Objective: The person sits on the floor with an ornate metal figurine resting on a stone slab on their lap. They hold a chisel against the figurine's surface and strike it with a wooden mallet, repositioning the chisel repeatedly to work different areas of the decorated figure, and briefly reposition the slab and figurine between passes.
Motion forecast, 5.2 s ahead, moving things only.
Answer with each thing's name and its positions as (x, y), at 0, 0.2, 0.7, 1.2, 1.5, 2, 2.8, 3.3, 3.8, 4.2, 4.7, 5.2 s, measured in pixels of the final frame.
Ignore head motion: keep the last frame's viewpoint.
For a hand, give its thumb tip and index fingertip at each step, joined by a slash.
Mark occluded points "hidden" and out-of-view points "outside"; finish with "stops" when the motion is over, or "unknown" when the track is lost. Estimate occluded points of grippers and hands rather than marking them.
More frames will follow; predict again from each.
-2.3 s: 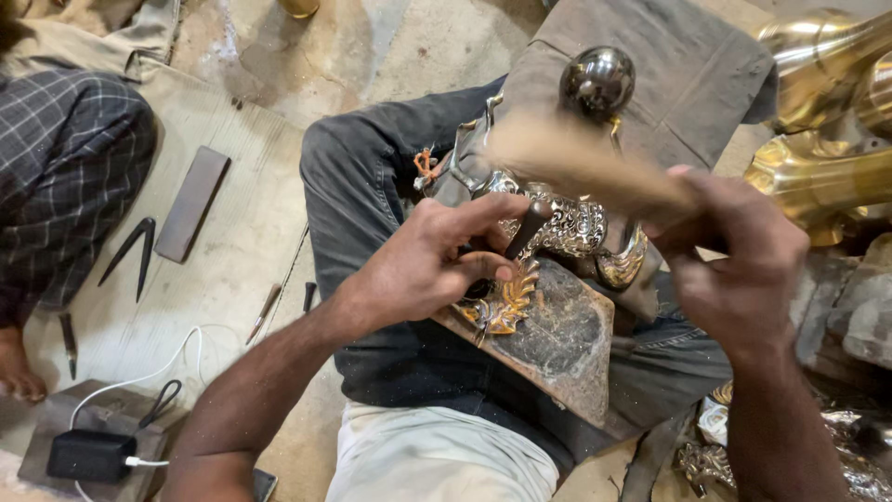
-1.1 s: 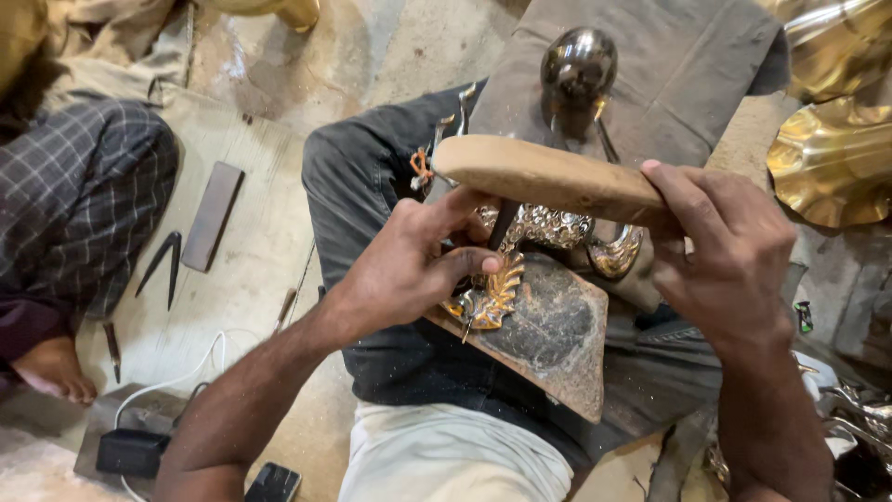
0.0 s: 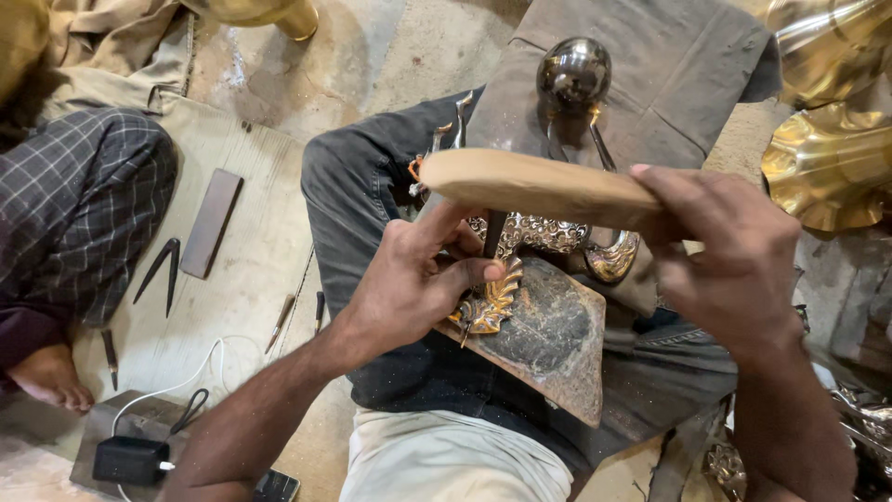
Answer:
wooden mallet: (555, 190) (550, 184) (693, 111) (588, 188) (639, 155) (668, 115) (557, 184) (602, 137) (521, 158) (563, 94) (513, 110) (501, 163)
dark metal chisel: (493, 237) (494, 238) (502, 240) (497, 244) (496, 231) (496, 231) (488, 234) (487, 224) (484, 221) (478, 215) (475, 212) (470, 217)
left hand: (499, 263)/(495, 202) (497, 269)/(492, 210) (495, 271)/(507, 204) (494, 267)/(506, 203) (489, 266)/(498, 201) (489, 267)/(498, 201) (488, 257)/(495, 191) (483, 254)/(495, 193) (482, 248)/(486, 190) (478, 247)/(482, 193) (472, 241)/(472, 200) (472, 239)/(468, 207)
right hand: (652, 222)/(644, 164) (643, 223)/(652, 173) (655, 190)/(686, 158) (685, 182)/(676, 151) (682, 184)/(695, 146) (693, 194)/(688, 155) (649, 213)/(642, 180) (639, 203)/(648, 155) (637, 188)/(620, 144) (638, 181)/(625, 133) (639, 182)/(624, 145) (638, 186)/(606, 135)

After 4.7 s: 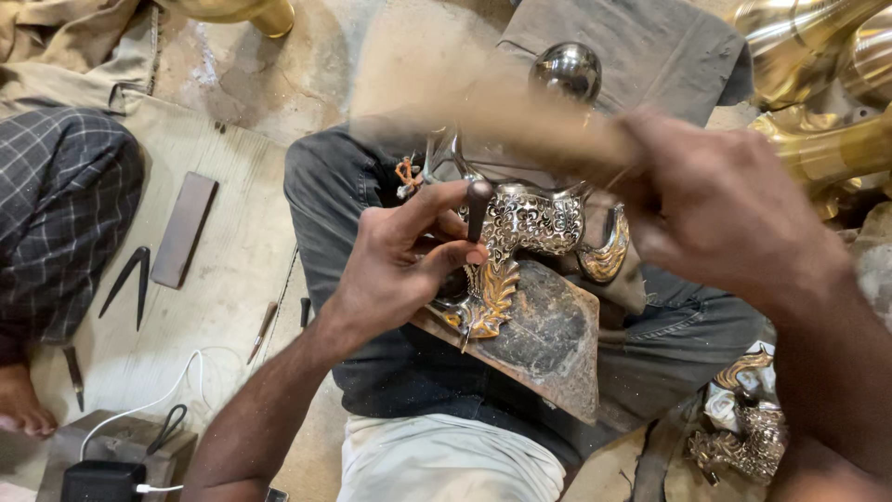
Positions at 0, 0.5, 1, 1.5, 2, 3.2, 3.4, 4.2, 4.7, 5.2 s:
wooden mallet: (509, 114) (498, 167) (473, 170) (459, 124) (472, 68) (404, 102) (390, 86) (398, 144) (495, 90) (708, 93)
dark metal chisel: (475, 218) (470, 222) (466, 222) (459, 206) (451, 200) (433, 201) (427, 201) (409, 204) (341, 158) (427, 191)
left hand: (473, 247)/(473, 206) (472, 244)/(468, 212) (468, 240)/(461, 208) (459, 234)/(460, 178) (453, 230)/(455, 171) (441, 225)/(438, 189) (431, 223)/(433, 179) (422, 220)/(412, 177) (363, 174)/(339, 134) (433, 218)/(437, 165)
right hand: (633, 185)/(619, 149) (633, 189)/(603, 139) (600, 163)/(566, 109) (602, 159)/(568, 86) (608, 149)/(581, 96) (570, 131)/(546, 92) (580, 123)/(565, 93) (523, 109)/(500, 84) (619, 129)/(615, 68) (710, 181)/(747, 133)

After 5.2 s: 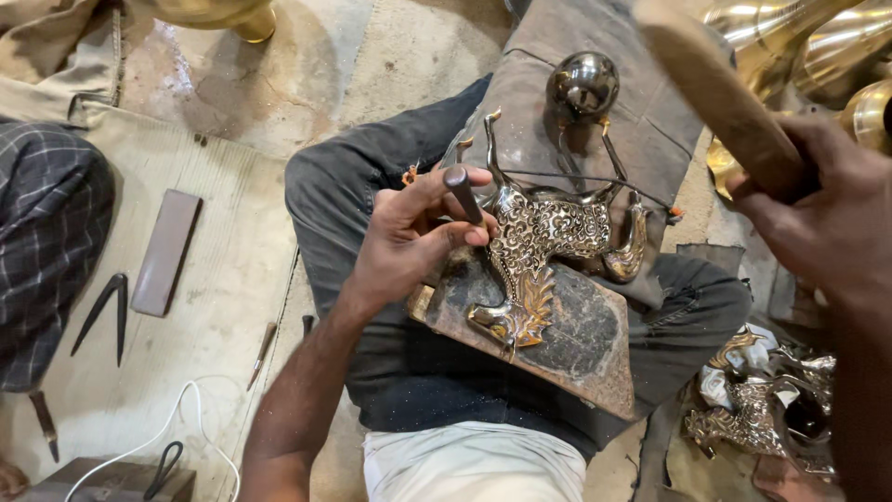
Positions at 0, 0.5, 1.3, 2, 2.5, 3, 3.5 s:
wooden mallet: (725, 100) (574, 112) (680, 39) (718, 25) (611, 53) (609, 54) (617, 112)
dark metal chisel: (468, 204) (467, 209) (476, 199) (483, 192) (486, 187) (491, 184) (498, 182)
left hand: (475, 231)/(478, 177) (474, 230)/(475, 188) (475, 216)/(483, 186) (481, 213)/(491, 168) (480, 205)/(493, 170) (483, 199)/(500, 157) (484, 196)/(502, 165)
right hand: (729, 182)/(762, 137) (711, 78)/(695, 59) (735, 95)/(717, 63) (742, 101)/(721, 60) (773, 93)/(748, 57) (766, 109)/(738, 42) (782, 105)/(770, 56)

